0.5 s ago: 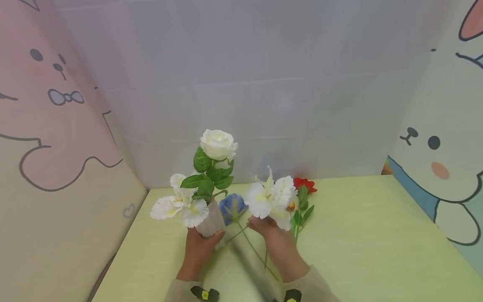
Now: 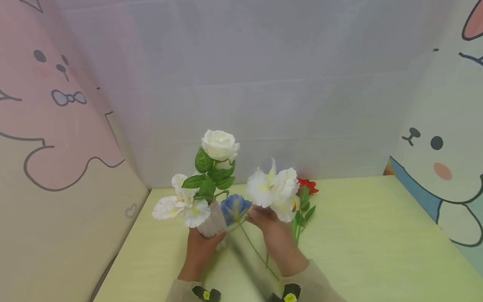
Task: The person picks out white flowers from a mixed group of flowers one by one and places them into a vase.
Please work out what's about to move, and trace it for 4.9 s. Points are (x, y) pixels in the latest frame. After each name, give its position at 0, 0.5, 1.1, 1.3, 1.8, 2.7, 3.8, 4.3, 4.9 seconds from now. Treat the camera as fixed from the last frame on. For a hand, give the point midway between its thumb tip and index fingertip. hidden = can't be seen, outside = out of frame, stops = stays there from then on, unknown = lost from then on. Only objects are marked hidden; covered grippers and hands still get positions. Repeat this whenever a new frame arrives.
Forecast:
white artificial iris: (273, 191) (282, 171) (276, 157) (277, 155) (270, 153) (248, 165) (246, 177) (246, 176) (241, 180)
right hand: (252, 210) (250, 193) (245, 180) (244, 177) (239, 172) (229, 179) (220, 189) (225, 185) (227, 186)

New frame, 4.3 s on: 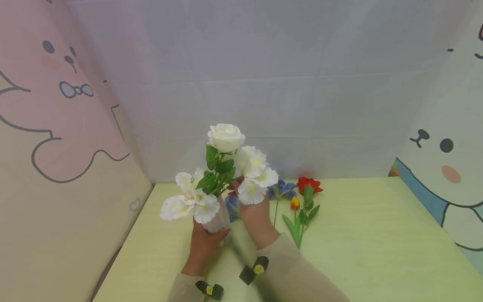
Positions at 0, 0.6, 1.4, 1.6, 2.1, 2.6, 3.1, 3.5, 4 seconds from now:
white artificial iris: (253, 174) (247, 178) (233, 182) (231, 184) (230, 186) (224, 185) (226, 186) (227, 186) hidden
right hand: (231, 182) (233, 183) (226, 185) (223, 186) (222, 186) (228, 199) (225, 188) (219, 184) unknown

